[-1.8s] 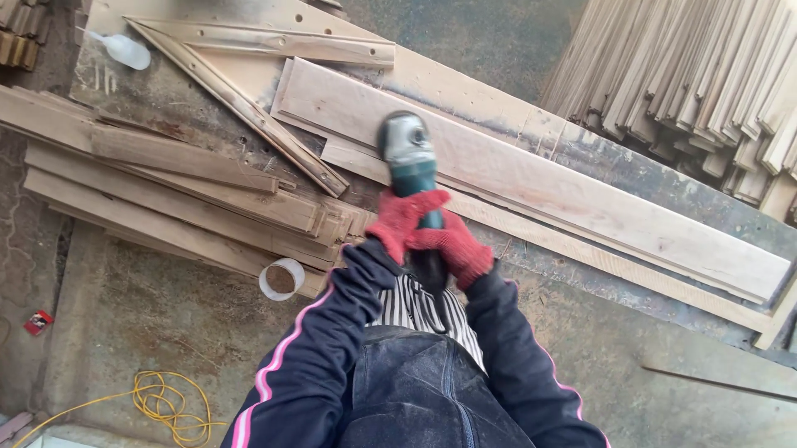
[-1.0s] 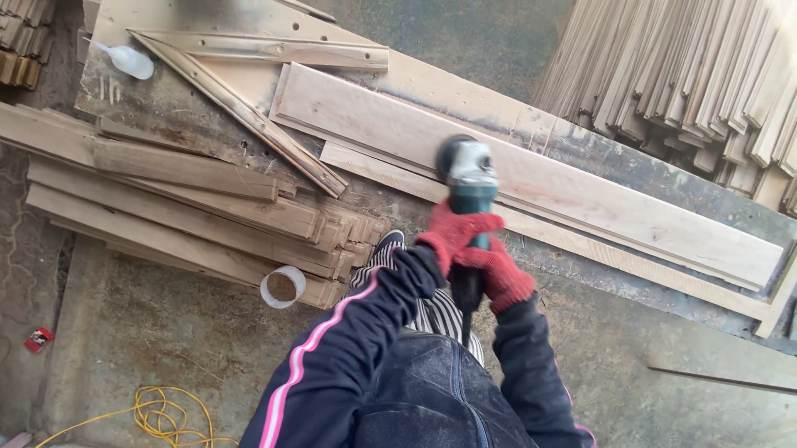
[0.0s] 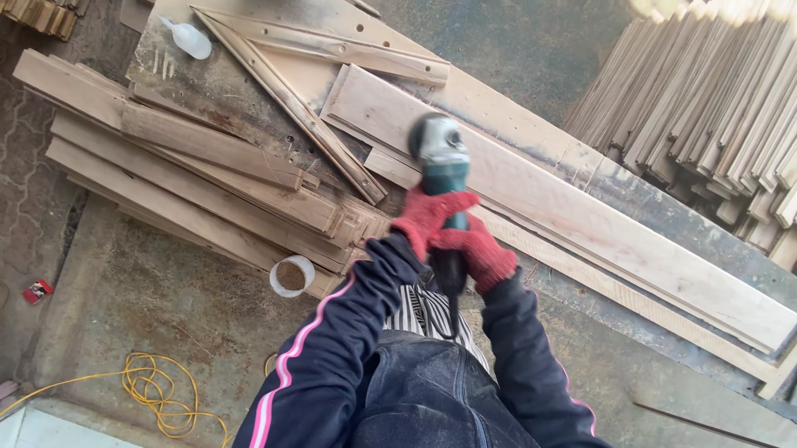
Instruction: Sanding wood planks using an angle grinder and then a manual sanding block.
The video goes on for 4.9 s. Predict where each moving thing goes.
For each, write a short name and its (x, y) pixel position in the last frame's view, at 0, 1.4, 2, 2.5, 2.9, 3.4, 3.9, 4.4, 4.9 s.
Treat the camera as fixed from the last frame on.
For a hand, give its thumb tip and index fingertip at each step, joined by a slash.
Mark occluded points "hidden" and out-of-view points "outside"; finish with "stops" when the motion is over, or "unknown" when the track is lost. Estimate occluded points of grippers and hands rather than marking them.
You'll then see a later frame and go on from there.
teal angle grinder: (445, 182) (522, 240) (610, 309) (520, 248) (400, 171) (485, 205) (605, 269) (441, 171) (397, 155)
left hand: (471, 193)/(451, 185) (537, 261)/(524, 244) (634, 334)/(605, 304) (544, 264)/(522, 249) (426, 182)/(409, 176) (505, 217)/(487, 206) (627, 294)/(602, 268) (465, 179)/(446, 171) (425, 159)/(409, 154)
right hand: (420, 242)/(426, 221) (506, 295)/(511, 274) (572, 342)/(577, 327) (487, 303)/(496, 283) (385, 228)/(395, 211) (458, 259)/(465, 240) (571, 310)/(573, 296) (418, 228)/(424, 210) (377, 219)/(385, 201)

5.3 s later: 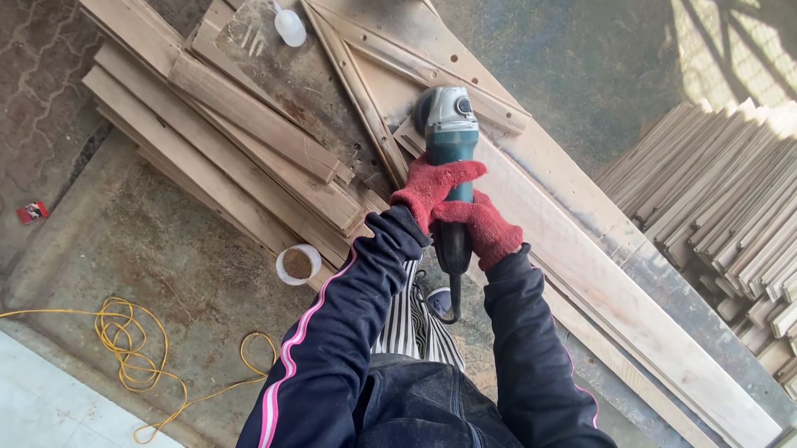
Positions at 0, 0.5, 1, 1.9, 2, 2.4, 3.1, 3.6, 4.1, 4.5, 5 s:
teal angle grinder: (451, 153) (470, 152) (470, 151) (604, 332) (602, 335) (529, 250) (543, 253) (543, 246) (462, 156) (574, 288) (578, 290)
left hand: (476, 170)/(458, 161) (495, 169)/(475, 158) (491, 169)/(470, 159) (625, 368)/(605, 343) (623, 372)/(603, 347) (545, 272)/(529, 248) (564, 270)/(545, 250) (558, 264)/(543, 246) (478, 170)/(456, 160) (585, 304)/(566, 282) (590, 313)/(575, 287)
right hand: (427, 214)/(433, 199) (442, 211)/(449, 197) (444, 213)/(450, 199) (566, 367)/(561, 350) (564, 369)/(561, 350) (494, 290)/(498, 273) (507, 292)/(509, 273) (512, 283)/(515, 267) (448, 206)/(452, 197) (547, 326)/(550, 312) (545, 325)/(547, 310)

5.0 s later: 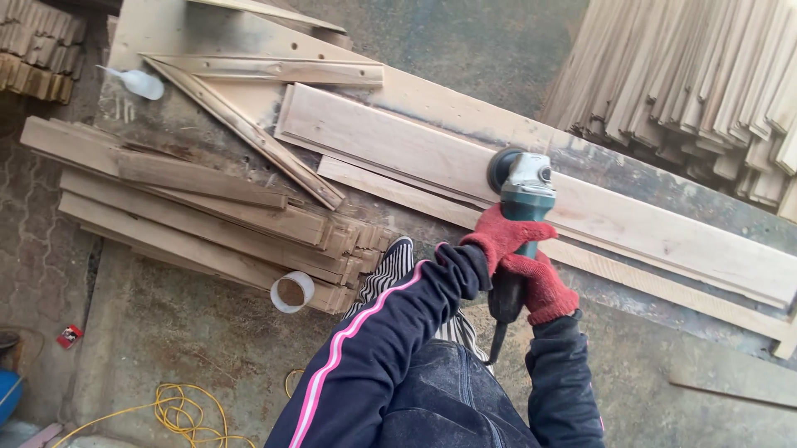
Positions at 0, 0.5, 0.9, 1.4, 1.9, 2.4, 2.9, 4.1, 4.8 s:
teal angle grinder: (523, 213) (348, 150) (422, 171) (584, 260) (459, 202) (396, 184) (589, 266) (490, 225) (636, 291)
left hand: (543, 229)/(528, 211) (372, 155)/(359, 153) (445, 180)/(428, 171) (606, 285)/(583, 260) (479, 214)/(463, 201) (420, 192)/(400, 186) (606, 285)/(585, 264) (501, 225)/(492, 226) (645, 312)/(628, 296)
right hand: (499, 261)/(503, 245) (332, 199)/(343, 188) (405, 224)/(417, 211) (552, 299)/(555, 286) (432, 255)/(440, 239) (387, 241)/(398, 224) (555, 300)/(558, 287) (481, 271)/(487, 257) (600, 320)/(602, 312)

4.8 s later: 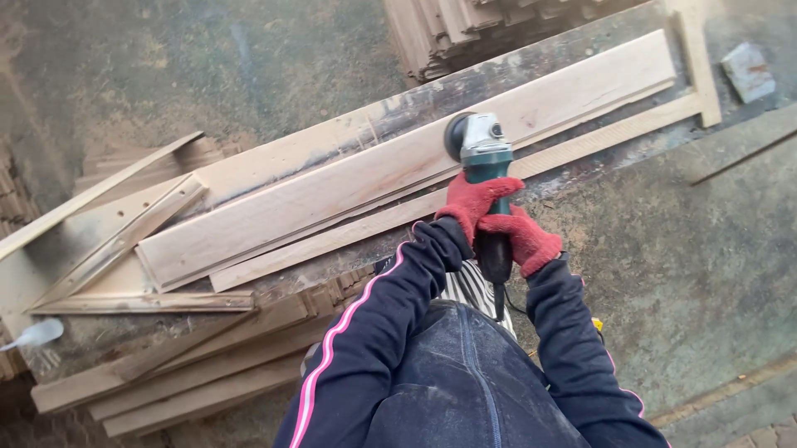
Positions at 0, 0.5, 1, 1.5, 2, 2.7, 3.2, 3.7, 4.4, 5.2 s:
teal angle grinder: (486, 174) (309, 229) (388, 188) (394, 190) (243, 257) (436, 180) (430, 192) (328, 222) (387, 208) (173, 304)
left hand: (507, 184)/(493, 178) (336, 216)/(325, 220) (408, 186)/(400, 183) (418, 189)/(405, 189) (272, 239)/(272, 244) (458, 183)/(443, 178) (451, 188)/(440, 189) (361, 207)/(347, 211) (406, 208)/(393, 199) (197, 287)/(205, 288)
right hand: (472, 228)/(476, 215) (321, 282)/(324, 257) (390, 246)/(393, 227) (394, 243)/(399, 227) (256, 311)/(271, 282) (429, 230)/(434, 220) (425, 247)/(430, 233) (342, 268)/(348, 248) (389, 263)/(393, 247) (185, 358)/(205, 333)

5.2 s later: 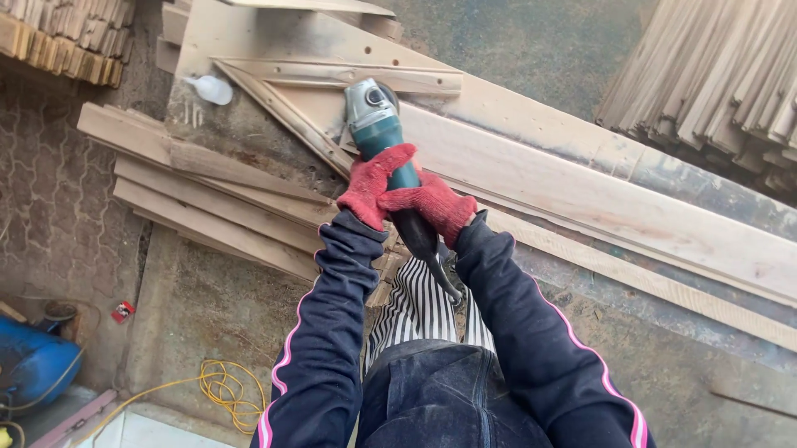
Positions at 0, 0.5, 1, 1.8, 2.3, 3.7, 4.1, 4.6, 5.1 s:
teal angle grinder: (381, 143) (595, 214) (695, 265) (395, 152) (401, 168) (669, 263) (567, 223) (368, 137) (507, 188)
left hand: (410, 148)/(393, 149) (609, 226)/(588, 210) (728, 285)/(697, 260) (421, 158)/(407, 153) (430, 167)/(415, 159) (688, 292)/(667, 259) (585, 236)/(566, 213) (394, 144)/(382, 138) (527, 199)/(509, 184)
right hand: (373, 203)/(387, 193) (568, 265)/(569, 251) (656, 303)/(655, 293) (382, 213)/(391, 200) (383, 229)/(394, 213) (632, 300)/(628, 297) (541, 273)/(542, 256) (352, 199)/(362, 188) (479, 244)/(483, 228)

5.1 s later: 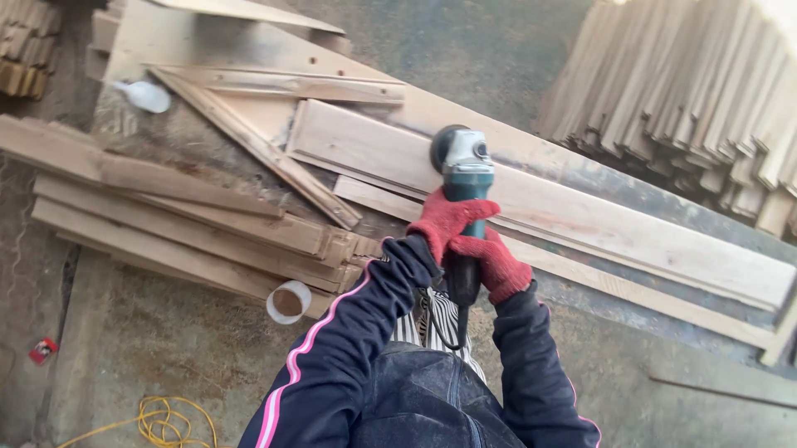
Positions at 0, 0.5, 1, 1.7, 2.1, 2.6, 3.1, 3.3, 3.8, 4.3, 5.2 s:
teal angle grinder: (467, 192) (616, 265) (469, 198) (405, 169) (607, 272) (544, 244) (316, 177) (314, 177) (568, 268) (566, 266) (606, 268)
left hand: (486, 203)/(469, 190) (635, 293)/(613, 265) (489, 214)/(471, 197) (427, 177)/(405, 172) (627, 292)/(605, 271) (562, 260)/(541, 238) (343, 186)/(334, 178) (344, 182)/(330, 182) (578, 276)/(568, 267) (583, 283)/(564, 260) (613, 279)/(590, 258)
right hand: (442, 244)/(445, 230) (582, 303)/(581, 297) (445, 249)/(448, 233) (393, 230)/(402, 218) (577, 304)/(573, 295) (519, 287)/(520, 276) (305, 234)/(318, 220) (302, 234)/(319, 220) (538, 307)/(538, 294) (538, 305)/(540, 293) (599, 310)/(595, 299)

